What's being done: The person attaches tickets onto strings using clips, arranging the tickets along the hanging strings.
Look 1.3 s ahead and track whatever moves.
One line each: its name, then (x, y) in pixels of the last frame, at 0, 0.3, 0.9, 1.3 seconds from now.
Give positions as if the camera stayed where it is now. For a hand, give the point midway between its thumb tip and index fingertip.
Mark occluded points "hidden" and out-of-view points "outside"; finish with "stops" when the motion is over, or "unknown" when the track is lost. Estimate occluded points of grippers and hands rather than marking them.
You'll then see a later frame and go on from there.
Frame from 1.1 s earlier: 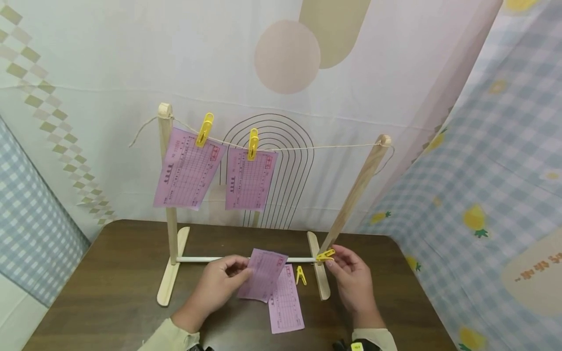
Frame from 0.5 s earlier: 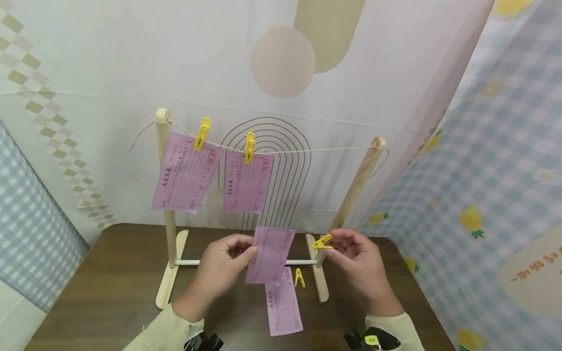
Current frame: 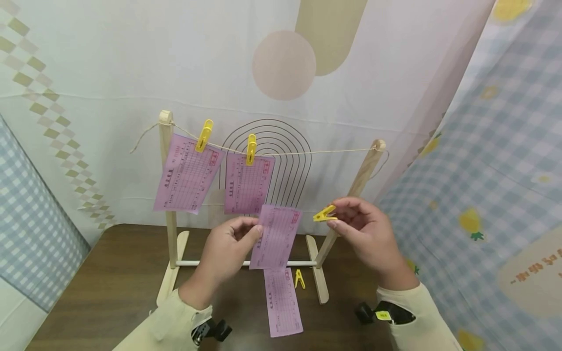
pink paper ticket: (277, 237) (281, 227) (292, 213) (297, 207)
yellow plastic clip: (324, 214) (326, 197) (324, 161) (319, 142)
left hand: (265, 227) (267, 216) (280, 200) (285, 195)
right hand: (333, 215) (334, 196) (334, 154) (327, 133)

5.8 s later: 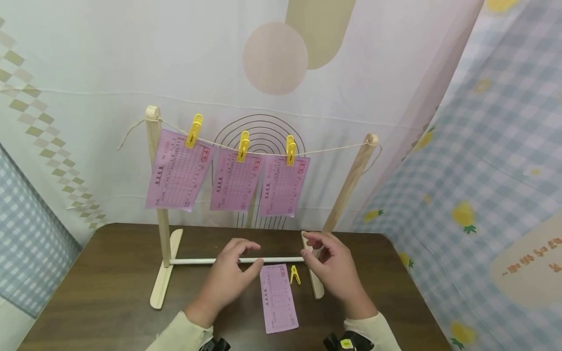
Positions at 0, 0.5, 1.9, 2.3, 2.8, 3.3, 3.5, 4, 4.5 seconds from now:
pink paper ticket: (278, 297) (278, 297) (268, 301) (261, 304) (261, 303) (265, 298) (264, 298) (263, 291) (277, 266)
left hand: (265, 255) (265, 268) (257, 283) (257, 283) (255, 284) (255, 284) (254, 283) (254, 277) (264, 258)
right hand: (304, 244) (298, 261) (288, 278) (288, 283) (288, 284) (289, 284) (291, 282) (294, 275) (300, 264)

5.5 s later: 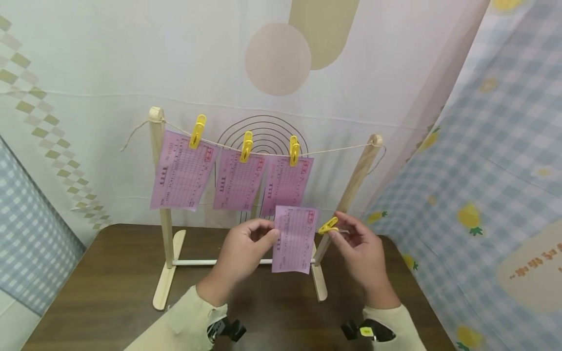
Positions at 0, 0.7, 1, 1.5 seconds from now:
pink paper ticket: (294, 239) (308, 223) (316, 213) (324, 202)
yellow plastic clip: (328, 226) (346, 183) (353, 162) (351, 136)
left hand: (281, 231) (295, 215) (301, 205) (311, 193)
right hand: (334, 223) (354, 181) (363, 158) (360, 125)

